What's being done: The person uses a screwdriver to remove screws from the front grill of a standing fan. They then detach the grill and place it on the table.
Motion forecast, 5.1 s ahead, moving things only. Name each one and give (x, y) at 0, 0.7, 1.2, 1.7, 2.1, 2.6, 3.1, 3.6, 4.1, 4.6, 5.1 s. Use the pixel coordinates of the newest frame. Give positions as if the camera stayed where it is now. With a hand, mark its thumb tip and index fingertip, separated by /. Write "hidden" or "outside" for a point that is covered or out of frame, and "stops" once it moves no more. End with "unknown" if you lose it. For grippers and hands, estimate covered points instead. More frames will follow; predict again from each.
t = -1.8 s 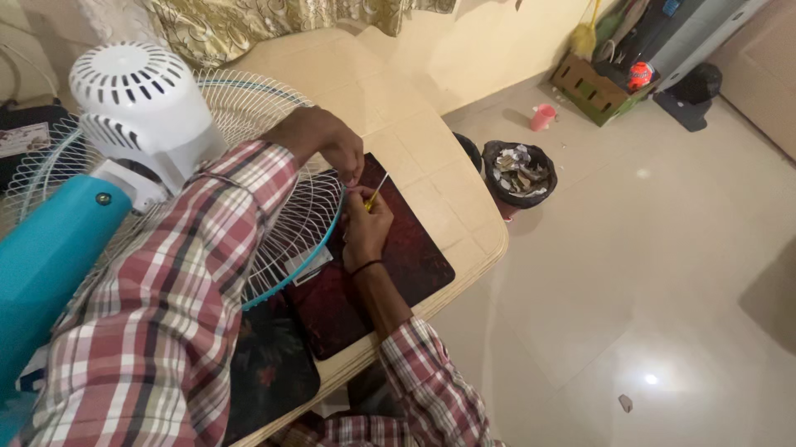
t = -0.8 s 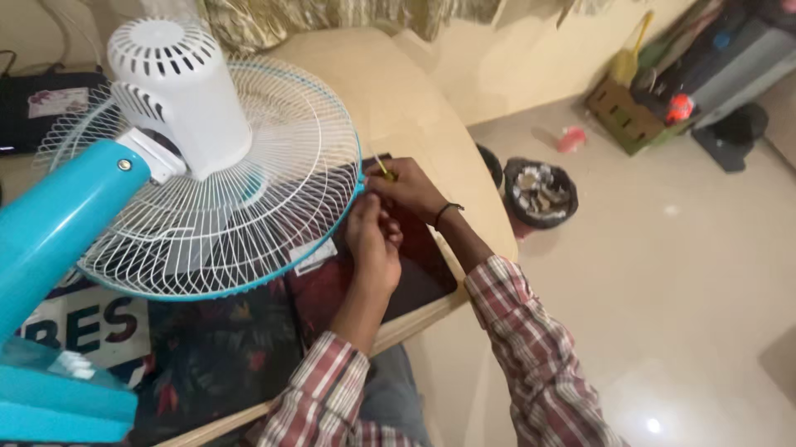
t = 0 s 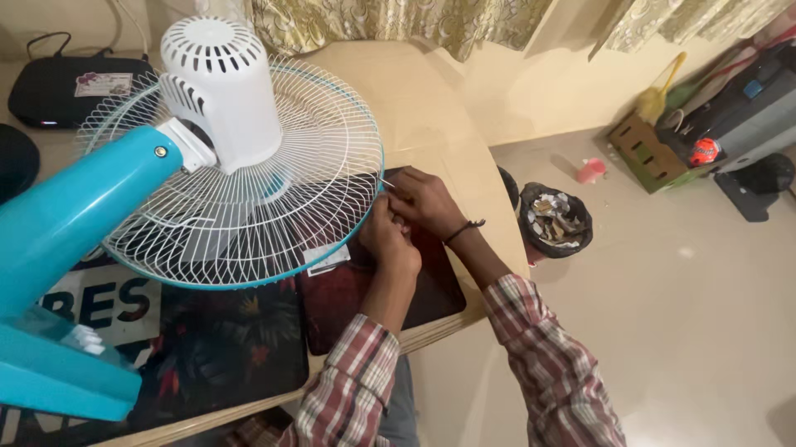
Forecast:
yellow-handled screwdriver: (394, 189) (383, 200) (382, 194) (379, 187) (409, 196) (398, 235) (372, 241) (355, 238) (356, 238) (372, 229) (371, 230)
teal and white fan: (230, 170) (218, 171) (216, 167) (213, 168) (218, 167) (218, 167) (223, 175) stops
left hand: (382, 194)/(388, 201) (361, 213)/(364, 229) (368, 205)/(371, 211) (363, 201)/(370, 206) (358, 233)/(366, 233) (379, 196)/(381, 179) (376, 195)/(385, 191) (372, 195)/(380, 190) (370, 196)/(379, 191) (372, 192)/(381, 187) (376, 192)/(382, 186)
right hand: (390, 200)/(390, 187) (368, 201)/(369, 221) (373, 196)/(377, 211) (372, 203)/(385, 194) (391, 187)/(383, 201) (393, 233)/(384, 219) (375, 244)/(355, 242) (364, 241)/(348, 243) (364, 242)/(351, 243) (382, 230)/(373, 230) (383, 229)/(367, 221)

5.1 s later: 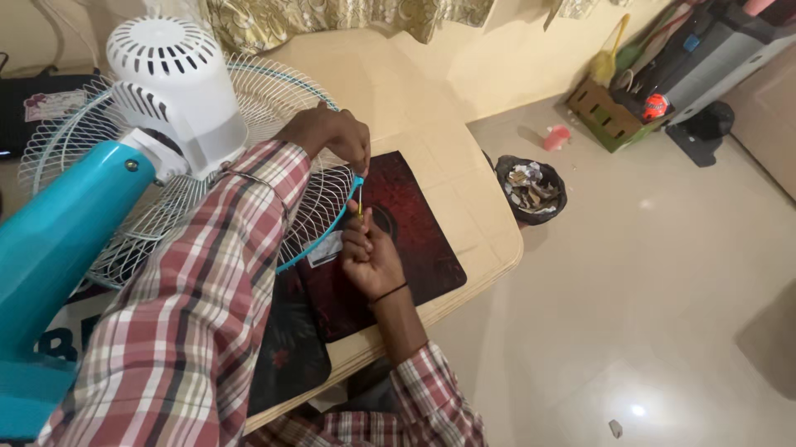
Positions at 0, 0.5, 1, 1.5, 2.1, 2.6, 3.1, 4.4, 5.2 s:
yellow-handled screwdriver: (361, 212) (360, 212) (358, 215) (353, 219) (350, 222) (351, 216) (342, 228) (350, 209) (341, 234)
right hand: (372, 210)/(356, 204) (369, 213)/(354, 207) (357, 214)/(356, 215) (363, 205)/(354, 202) (349, 210)/(342, 216) (350, 212)/(350, 222) (344, 209)/(340, 213) (350, 202)/(356, 208) (356, 252)/(382, 247)

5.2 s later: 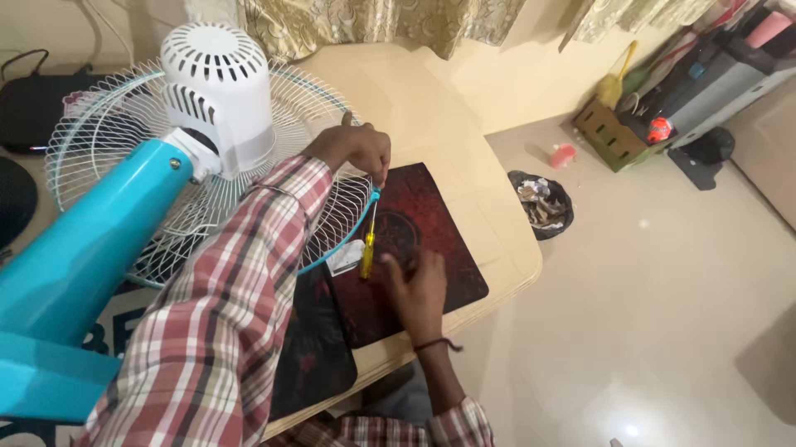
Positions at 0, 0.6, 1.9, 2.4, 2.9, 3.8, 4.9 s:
yellow-handled screwdriver: (369, 241) (380, 228) (368, 210) (369, 210) (361, 207) (359, 220) (380, 195)
left hand: (378, 186)/(381, 181) (378, 186)/(380, 181) (363, 171)/(364, 164) (362, 169)/(363, 161) (363, 172)/(364, 163) stops
right hand: (385, 259)/(409, 255) (383, 233)/(374, 244) (377, 205)/(364, 208) (360, 213)/(366, 216) (357, 199)/(353, 208) (357, 211)/(362, 213) (364, 176)/(359, 183)

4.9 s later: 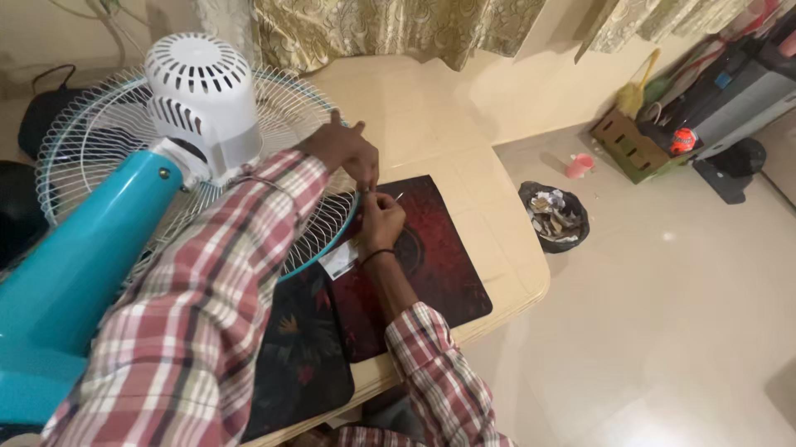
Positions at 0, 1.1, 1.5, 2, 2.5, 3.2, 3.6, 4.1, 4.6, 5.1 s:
yellow-handled screwdriver: (383, 207) (363, 254) (376, 231) (362, 221) (360, 221) (361, 216) (368, 222) (368, 220) (357, 228) (366, 213)
right hand: (367, 188)/(363, 195) (380, 221)/(378, 214) (380, 228)/(363, 231) (363, 223)/(353, 225) (365, 220)/(354, 220) (357, 211)/(357, 219) (372, 211)/(362, 216) (353, 216)/(367, 220) (351, 217)/(354, 223) (358, 208)/(361, 219)

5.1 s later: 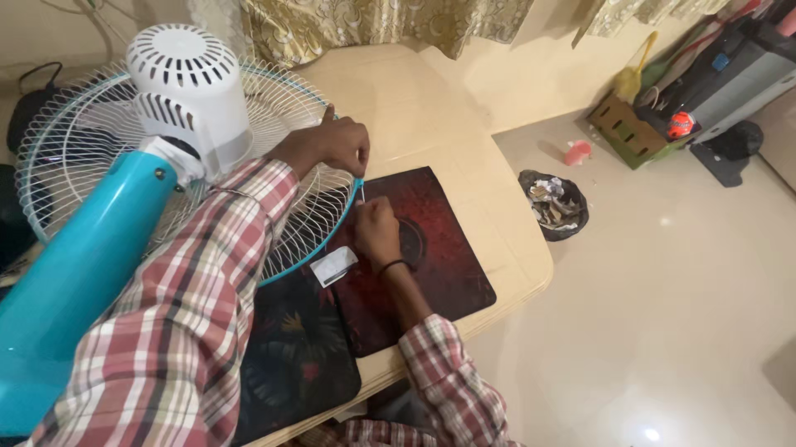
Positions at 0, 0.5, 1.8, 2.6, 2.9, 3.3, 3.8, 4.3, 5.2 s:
yellow-handled screwdriver: (366, 207) (368, 215) (366, 206) (367, 218) (364, 219) (374, 223) (364, 217) stops
right hand: (357, 203)/(361, 214) (368, 205)/(360, 203) (369, 205)/(360, 214) (359, 217)/(351, 205) (358, 208)/(350, 205) (372, 213)/(366, 210) (368, 223)/(352, 225) (372, 224)/(356, 227) (363, 215)/(361, 227)

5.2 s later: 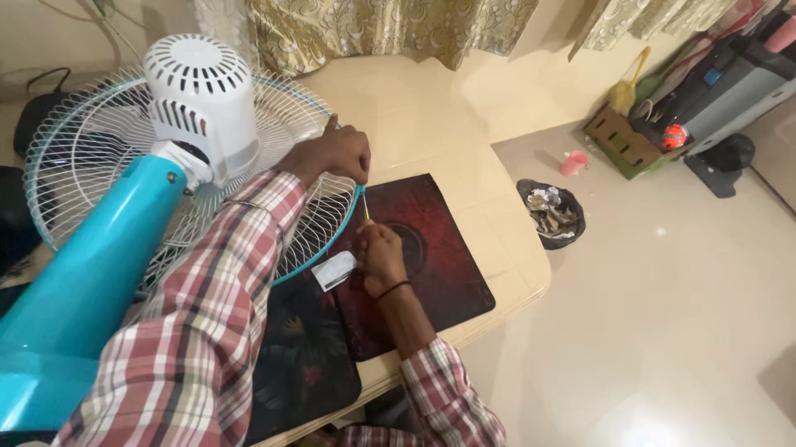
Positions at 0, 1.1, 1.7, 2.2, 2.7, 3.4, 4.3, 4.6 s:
yellow-handled screwdriver: (368, 221) (369, 218) (365, 215) (374, 203) (402, 218) (417, 227) stops
left hand: (360, 183)/(359, 174) (355, 177)/(356, 172) (357, 177)/(357, 170) (354, 177)/(354, 169) (365, 147)/(361, 137) (353, 184)/(360, 185) (361, 202)/(366, 197) (353, 196)/(350, 196)
right hand: (365, 221)/(363, 234) (361, 218)/(371, 218) (361, 216)/(355, 219) (377, 208)/(377, 203) (394, 198)/(397, 191) (367, 180)/(364, 176) (368, 186)/(364, 175) (366, 175)/(362, 182)

